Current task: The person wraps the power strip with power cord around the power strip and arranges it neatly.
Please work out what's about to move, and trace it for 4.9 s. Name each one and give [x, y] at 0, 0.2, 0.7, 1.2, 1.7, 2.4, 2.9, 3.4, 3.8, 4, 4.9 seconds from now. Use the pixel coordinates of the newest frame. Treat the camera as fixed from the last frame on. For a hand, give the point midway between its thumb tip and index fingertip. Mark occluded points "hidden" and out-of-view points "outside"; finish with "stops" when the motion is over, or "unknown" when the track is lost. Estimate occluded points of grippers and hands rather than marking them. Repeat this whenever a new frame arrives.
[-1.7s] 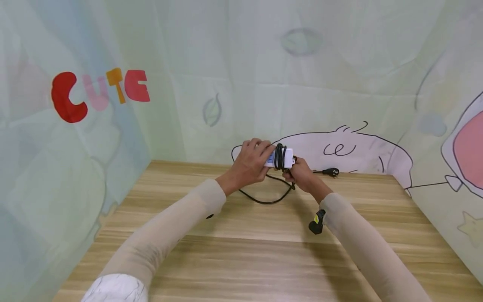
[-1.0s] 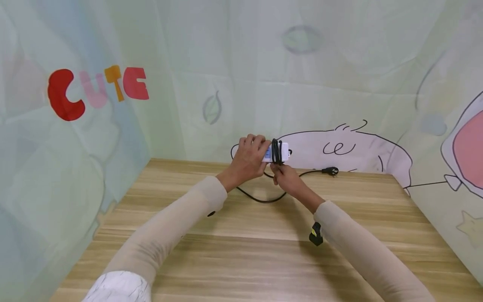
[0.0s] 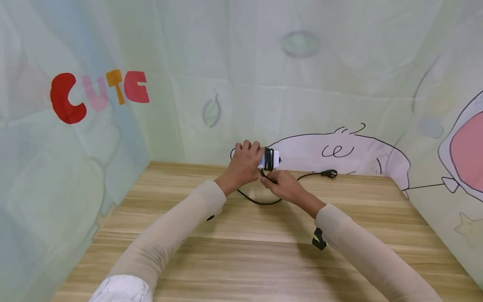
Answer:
white power strip with black cord: [266, 159] [265, 159] [260, 157] [259, 154] [259, 161] [261, 166] [266, 167] [269, 163] [273, 163] [275, 160] [272, 147]
left hand: [251, 158] [249, 158] [245, 157] [244, 155] [242, 158] [245, 162] [252, 163] [255, 160] [259, 159] [260, 157] [256, 146]
right hand: [257, 183] [257, 185] [258, 189] [258, 192] [258, 172] [262, 150] [265, 148] [267, 153] [273, 160] [275, 163] [263, 173]

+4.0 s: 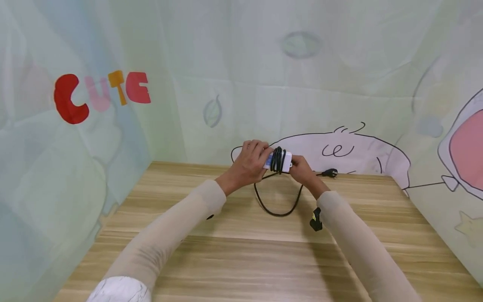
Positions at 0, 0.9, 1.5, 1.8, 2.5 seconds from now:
white power strip with black cord: [275, 159] [272, 146] [269, 141] [268, 140] [262, 137]
left hand: [260, 156] [256, 145] [253, 141] [252, 140] [248, 137]
right hand: [275, 162] [263, 172] [264, 179] [264, 180] [258, 181]

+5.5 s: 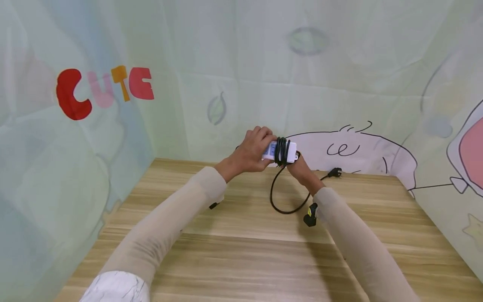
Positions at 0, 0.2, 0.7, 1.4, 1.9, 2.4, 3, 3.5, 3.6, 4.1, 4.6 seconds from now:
white power strip with black cord: [279, 151] [278, 152] [277, 147] [272, 141] [259, 145] [253, 152] [268, 161] [271, 163] stops
left hand: [265, 150] [265, 150] [264, 146] [258, 140] [244, 143] [244, 151] [255, 158] [257, 160] stops
right hand: [269, 154] [267, 161] [263, 168] [254, 176] [249, 180] [246, 167] [255, 143] [265, 135] [265, 135] [266, 141] [265, 144]

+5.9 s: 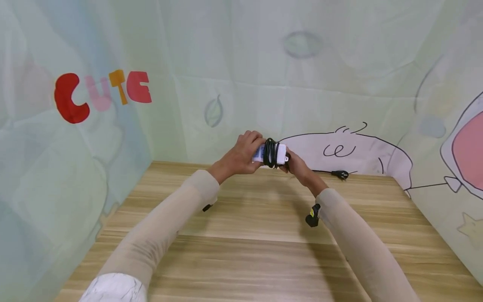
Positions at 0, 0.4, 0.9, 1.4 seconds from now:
right hand: [273, 155] [264, 168] [261, 166] unknown

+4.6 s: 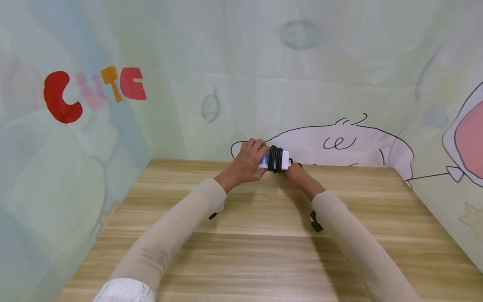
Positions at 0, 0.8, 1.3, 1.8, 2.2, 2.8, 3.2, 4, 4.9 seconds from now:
white power strip with black cord: [272, 159] [267, 154] [262, 162] [265, 170] [265, 169] [265, 168] [265, 168] [261, 169] hidden
left hand: [260, 158] [252, 154] [248, 162] [250, 168] [251, 167] [252, 166] [253, 166] [248, 168] unknown
right hand: [270, 166] [266, 175] [266, 183] [269, 190] [270, 191] [268, 192] [270, 169] [263, 169] unknown

